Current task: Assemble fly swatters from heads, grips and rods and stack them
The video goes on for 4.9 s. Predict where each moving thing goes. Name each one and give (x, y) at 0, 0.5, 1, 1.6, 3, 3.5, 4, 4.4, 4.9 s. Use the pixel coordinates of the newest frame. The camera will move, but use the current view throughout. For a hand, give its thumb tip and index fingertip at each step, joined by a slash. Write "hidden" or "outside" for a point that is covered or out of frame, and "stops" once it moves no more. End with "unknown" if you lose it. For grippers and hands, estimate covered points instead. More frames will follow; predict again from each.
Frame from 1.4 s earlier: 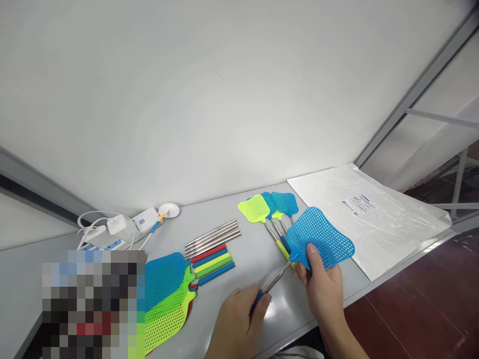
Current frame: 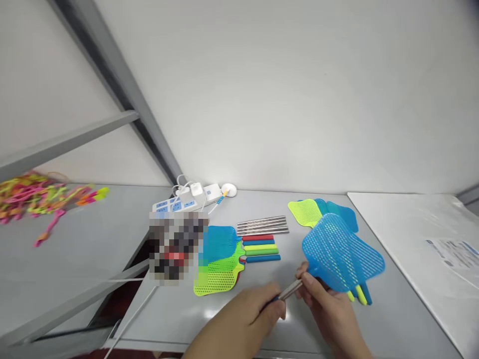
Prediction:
blue swatter head: (343, 254) (370, 250) (410, 270) outside outside outside outside (463, 271) (393, 234)
telescopic rod with blue grip: (278, 298) (256, 278) (259, 263) (266, 252) (295, 250) (276, 253) (314, 250) (294, 268) (275, 254)
left hand: (280, 300)/(283, 322) (174, 317)/(193, 292) (237, 260)/(256, 260) (191, 249)/(206, 253) (194, 249)/(211, 249) (180, 245)/(200, 259) (216, 241)/(226, 239) (226, 251)/(240, 265) (202, 254)/(211, 257)
right hand: (300, 276)/(294, 275) (341, 243)/(339, 248) (294, 257)/(285, 259) (379, 233)/(375, 237) (359, 239)/(347, 242) (326, 249)/(319, 252) (375, 242)/(357, 242) (294, 264)/(285, 265) (358, 237)/(322, 231)

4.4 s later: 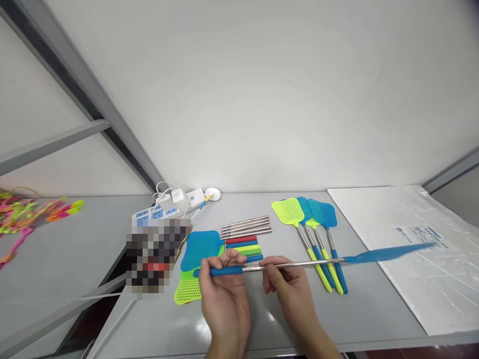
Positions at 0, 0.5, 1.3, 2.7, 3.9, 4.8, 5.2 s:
blue swatter head: (389, 253) (349, 225) (368, 229) (322, 215) (333, 216) stops
telescopic rod with blue grip: (269, 267) (253, 255) (262, 275) (328, 250) hidden hidden (318, 271)
blue grip: (253, 258) (253, 258) (253, 258) (253, 258) (249, 263) (259, 267) (263, 270)
steel telescopic rod: (245, 221) (245, 221) (245, 221) (245, 221) (245, 221) (243, 224) (285, 192)
left hand: (204, 257)/(217, 269) (180, 262)/(188, 264) (223, 275)/(223, 281) (269, 276)/(273, 285) (232, 278)/(238, 262) (253, 275)/(253, 273) (251, 283)/(259, 266)
right hand: (269, 263)/(262, 265) (328, 232)/(297, 229) (348, 231)/(325, 220) (323, 241)/(322, 244) (240, 220)/(243, 223) (239, 223)/(240, 224) (278, 196)/(278, 192)

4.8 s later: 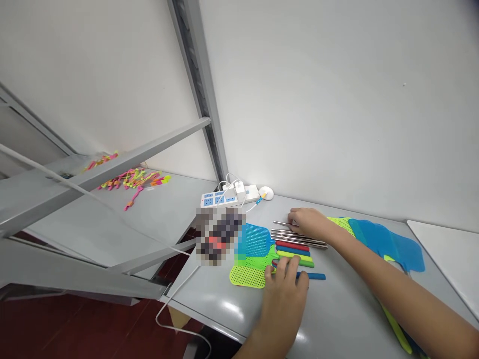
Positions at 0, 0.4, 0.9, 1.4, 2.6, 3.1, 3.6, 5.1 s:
blue grip: (308, 276) (315, 281) (285, 285) (278, 322) hidden (226, 273) (224, 271) (307, 298)
steel telescopic rod: (296, 226) (376, 206) (357, 249) (344, 312) hidden (233, 250) (232, 243) (336, 283)
blue swatter head: (253, 240) (253, 240) (253, 240) (253, 240) (251, 241) (250, 241) (249, 246) (408, 274)
left hand: (302, 281)/(304, 279) (303, 289)/(315, 275) (277, 289)/(289, 279) (266, 298)/(276, 296) unknown
right hand: (292, 224)/(291, 226) (364, 208)/(366, 204) (368, 240)/(372, 239) (331, 313)/(336, 320) (251, 255)/(252, 226) (252, 256)/(246, 219) (242, 268)/(245, 241) (468, 298)/(469, 311)

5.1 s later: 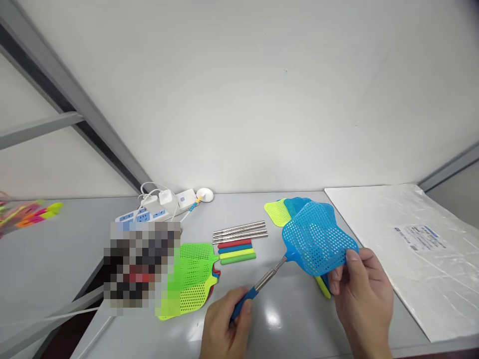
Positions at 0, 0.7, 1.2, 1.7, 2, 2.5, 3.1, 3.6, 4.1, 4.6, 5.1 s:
blue grip: (242, 304) (243, 310) outside outside outside outside (194, 343) (112, 287) (118, 287) (63, 298) (66, 296)
steel telescopic rod: (269, 274) (271, 280) (281, 333) outside outside outside (256, 315) (254, 259) (267, 257) (261, 257) (261, 258)
blue swatter head: (319, 242) (326, 246) (383, 295) outside hidden outside (328, 325) (393, 238) (405, 228) (441, 224) (457, 220)
right hand: (349, 250)/(351, 260) (357, 257)/(361, 272) (352, 300)/(344, 307) outside outside outside (267, 307)/(272, 322) (353, 232)/(366, 254) (320, 242)/(303, 245) (366, 228)/(359, 234) (353, 234)/(341, 239)

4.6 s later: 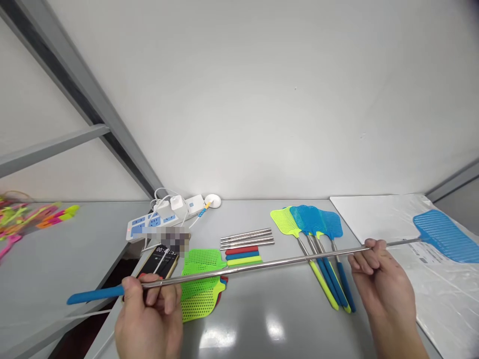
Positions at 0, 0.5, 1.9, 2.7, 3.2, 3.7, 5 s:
blue grip: (96, 294) (103, 292) (203, 300) (321, 285) (343, 280) (338, 269) hidden
steel telescopic rod: (271, 263) (274, 264) (252, 280) (331, 245) (334, 248) (329, 243) hidden
blue swatter head: (448, 237) (461, 234) (309, 260) (343, 199) (325, 218) (321, 218) (318, 229)
green grip: (245, 263) (245, 263) (245, 263) (245, 263) (245, 263) (245, 263) (253, 300)
steel telescopic rod: (245, 233) (245, 233) (245, 233) (245, 233) (245, 233) (245, 233) (264, 209)
left hand: (142, 269)/(150, 287) (146, 268)/(160, 287) (241, 272)/(259, 270) (309, 302)/(303, 282) unknown
right hand: (374, 238)/(367, 244) (361, 243)/(350, 248) (296, 266)/(288, 261) (317, 265)/(311, 257) (337, 259)/(336, 258) (323, 259)/(323, 259) (263, 218)/(263, 218)

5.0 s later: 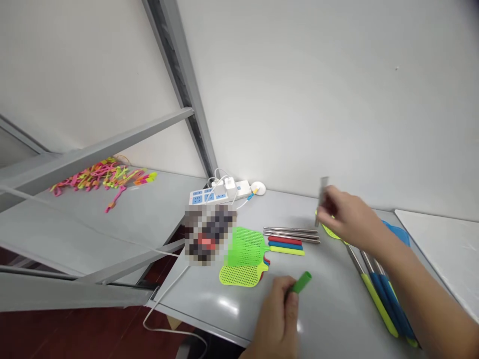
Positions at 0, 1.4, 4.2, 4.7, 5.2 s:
green grip: (299, 286) (246, 341) hidden outside outside
steel telescopic rod: (321, 202) (275, 314) hidden outside outside
green swatter head: (246, 246) (246, 246) outside outside outside
left hand: (293, 296)/(298, 286) (223, 320)/(250, 341) unknown
right hand: (320, 211)/(319, 211) (258, 319)/(254, 344) unknown

